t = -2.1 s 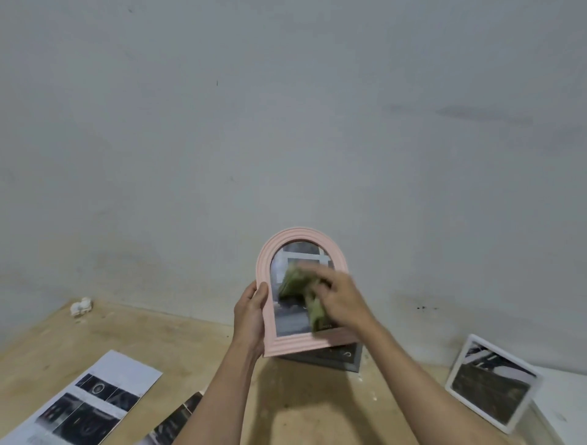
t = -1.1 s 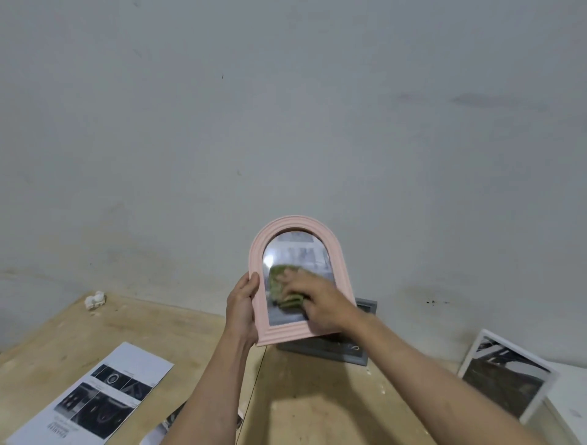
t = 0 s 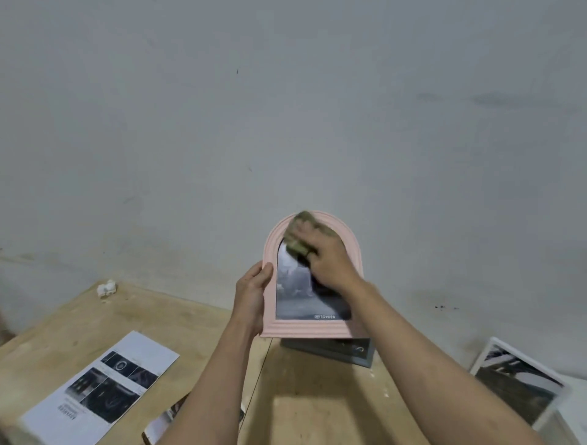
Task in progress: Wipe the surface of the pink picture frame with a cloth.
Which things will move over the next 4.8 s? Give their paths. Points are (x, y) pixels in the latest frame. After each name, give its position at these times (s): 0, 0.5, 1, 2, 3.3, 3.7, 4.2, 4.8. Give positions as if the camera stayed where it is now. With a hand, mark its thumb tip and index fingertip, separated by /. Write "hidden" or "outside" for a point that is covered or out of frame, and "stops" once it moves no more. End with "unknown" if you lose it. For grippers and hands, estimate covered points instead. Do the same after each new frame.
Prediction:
pink arched picture frame: (314, 277) (305, 281) (305, 280) (202, 301) (229, 305) (309, 306) (428, 343) (420, 348)
green cloth: (303, 234) (305, 262) (276, 280) (235, 288) hidden (250, 327) stops
left hand: (273, 267)/(280, 265) (263, 271)/(273, 269) (264, 272)/(272, 269) (167, 285)/(171, 287) (197, 284)/(203, 287) (276, 282)/(283, 286) (398, 326)/(397, 328) (399, 333)/(398, 333)
right hand: (313, 254)/(293, 228) (313, 254)/(305, 233) (279, 293)/(269, 265) (232, 279)/(226, 272) (254, 296)/(251, 298) (334, 308)/(333, 306) (462, 348)/(463, 346) (457, 352)/(453, 350)

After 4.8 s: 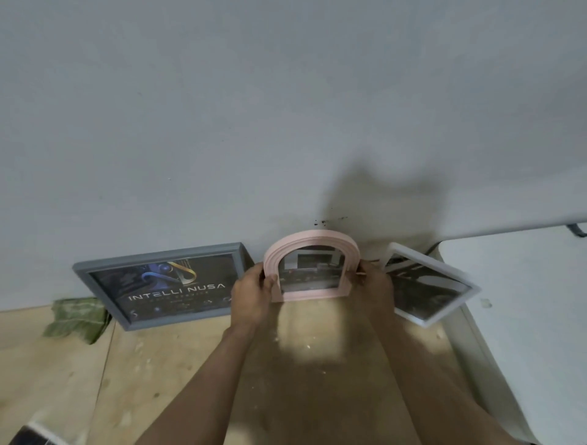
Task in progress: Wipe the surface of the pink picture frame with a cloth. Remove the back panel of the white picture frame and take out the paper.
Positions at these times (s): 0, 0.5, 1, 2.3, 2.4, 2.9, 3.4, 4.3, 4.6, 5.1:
white picture frame: (427, 285) (427, 285) (420, 283) (400, 286) (377, 303) (270, 403) outside outside stops
brown back panel with stand: hidden hidden hidden hidden hidden (261, 427) outside outside outside outside
left hand: (271, 276)/(271, 274) (270, 271)/(269, 269) (271, 302)/(277, 298) (405, 282)/(400, 294) (391, 312)/(385, 318) (191, 441)/(208, 422) outside (162, 443)/(169, 440) (161, 443)/(165, 435) (161, 442)/(155, 440)
right hand: (350, 273)/(345, 272) (349, 265)/(346, 264) (365, 306)/(368, 293) (439, 334)/(441, 328) (406, 358)/(410, 351) outside outside outside outside outside

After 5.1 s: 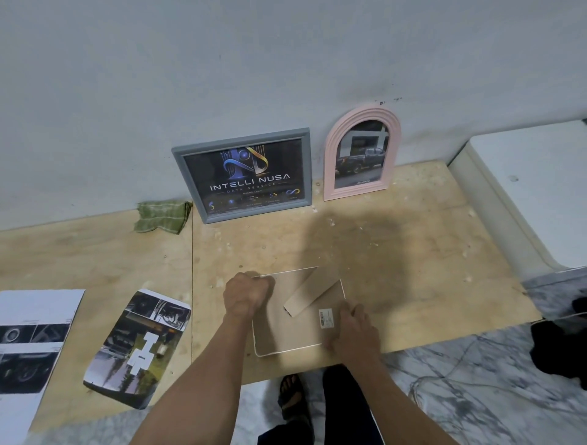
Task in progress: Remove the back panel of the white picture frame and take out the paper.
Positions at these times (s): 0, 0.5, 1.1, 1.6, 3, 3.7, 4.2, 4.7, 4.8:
brown back panel with stand: (299, 311) (298, 312) (297, 313) (296, 308) (421, 290) stops
left hand: (262, 281)/(253, 286) (257, 285)/(258, 290) (255, 287)/(255, 296) (247, 296)/(255, 301) (381, 284)/(386, 288) (276, 317)/(269, 311) (279, 308)/(276, 311) (272, 310)/(270, 310) (268, 311)/(266, 309)
right hand: (329, 339)/(343, 305) (327, 340)/(343, 304) (329, 336)/(342, 300) (326, 337)/(343, 300) (478, 298)/(471, 290) (329, 320)/(344, 304) (336, 319)/(346, 310) (346, 307)/(346, 301) (348, 302)/(344, 303)

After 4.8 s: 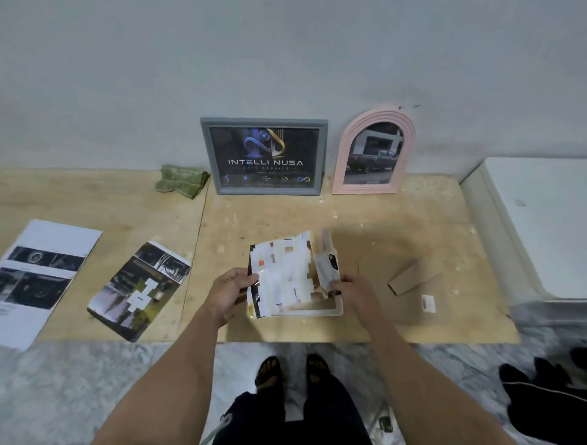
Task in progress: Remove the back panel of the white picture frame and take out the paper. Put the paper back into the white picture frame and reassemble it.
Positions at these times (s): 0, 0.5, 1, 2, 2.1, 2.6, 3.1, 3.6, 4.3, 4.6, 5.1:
paper with white and orange patches: (292, 273) (211, 260) (58, 275) (39, 284) stops
dark car brochure paper: (139, 291) (139, 291) (139, 291) (139, 289) (136, 288) (131, 289) (249, 260) (292, 278) stops
left hand: (258, 278)/(256, 277) (173, 292)/(170, 293) (15, 320)/(21, 323) (53, 323)/(49, 325) (81, 325)/(80, 330) (103, 335)/(103, 333) (204, 285)/(208, 284) (245, 290)/(251, 286) (267, 273)/(264, 256) (278, 282)/(271, 260) (277, 276)/(270, 257)
right hand: (332, 284)/(328, 285) (258, 251)/(260, 254) (87, 243)/(88, 246) (128, 247)/(135, 241) (149, 253)/(156, 246) (156, 278)/(164, 274) (286, 258)/(285, 261) (330, 287)/(335, 285) (324, 276)/(327, 258) (304, 276)/(311, 250) (308, 277)/(314, 248)

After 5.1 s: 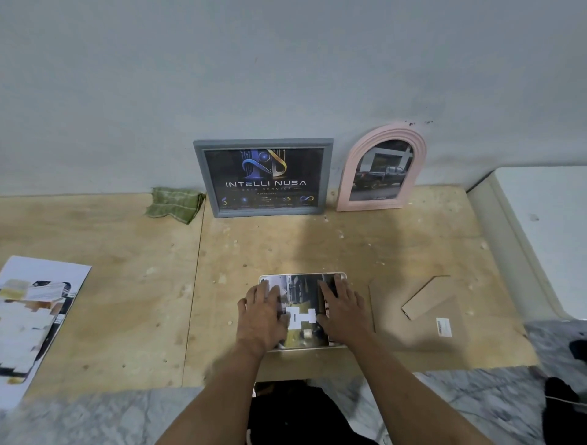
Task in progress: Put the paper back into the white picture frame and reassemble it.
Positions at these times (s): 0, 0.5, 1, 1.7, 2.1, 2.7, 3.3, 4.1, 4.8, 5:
white picture frame: (304, 311) (304, 311) (304, 311) (304, 311) (304, 311) (311, 308) (307, 296) (306, 303) (290, 289) (292, 269)
brown back panel with stand: (417, 313) (418, 314) (417, 318) (305, 311) (306, 313) (311, 307) (307, 295) (306, 302) (290, 289) (292, 269)
left hand: (287, 311)/(277, 288) (349, 313)/(347, 301) (387, 312)/(389, 322) (255, 326)/(262, 325) (258, 326)/(265, 321) (264, 315)/(268, 319) (267, 322)/(272, 311) (271, 276)/(274, 281) (241, 256)/(248, 256) (240, 243)/(246, 251)
right hand: (320, 310)/(323, 277) (387, 326)/(398, 306) (468, 332)/(470, 332) (354, 331)/(351, 324) (355, 330)/(351, 326) (349, 305)/(347, 314) (338, 315)/(338, 310) (349, 275)/(344, 276) (322, 289)/(320, 252) (321, 277)/(314, 235)

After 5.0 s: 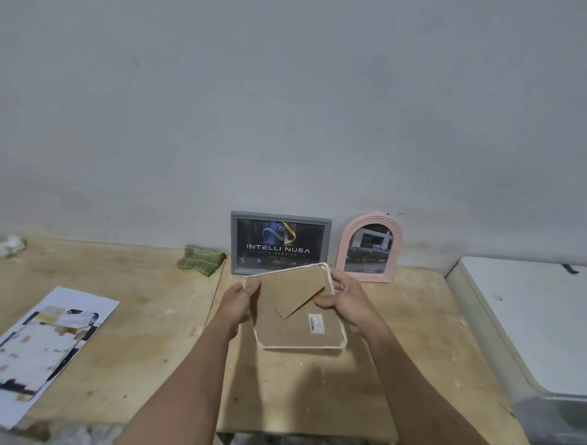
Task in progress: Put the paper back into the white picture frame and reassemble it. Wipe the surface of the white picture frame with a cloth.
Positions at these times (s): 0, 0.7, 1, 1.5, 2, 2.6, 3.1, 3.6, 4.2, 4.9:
green cloth: (202, 260) (202, 260) (202, 260) (198, 258) (194, 256) (196, 263) (147, 225) (128, 225) (76, 276) (35, 284)
white picture frame: (293, 307) (285, 286) (266, 289) (173, 284) (120, 268) (130, 266) (132, 253) (102, 264) (75, 269) (41, 272)
dark car brochure paper: hidden (286, 287) (266, 290) (169, 283) (114, 263) (125, 261) (127, 249) (94, 263) (62, 268) (25, 265)
left hand: (257, 279)/(259, 287) (256, 303)/(261, 292) (235, 292)/(247, 290) (136, 281)/(150, 284) (88, 262)/(97, 260) (98, 264)/(107, 261) (99, 251)/(106, 247) (52, 257)/(56, 241) (14, 269)/(22, 254) outside
right hand: (316, 305)/(313, 273) (326, 268)/(322, 283) (309, 275)/(299, 297) (207, 266)/(200, 291) (190, 251)/(202, 251) (196, 258)/(196, 252) (152, 225)/(138, 221) (134, 224)/(109, 207) (72, 266)/(36, 257) (12, 277)/outside

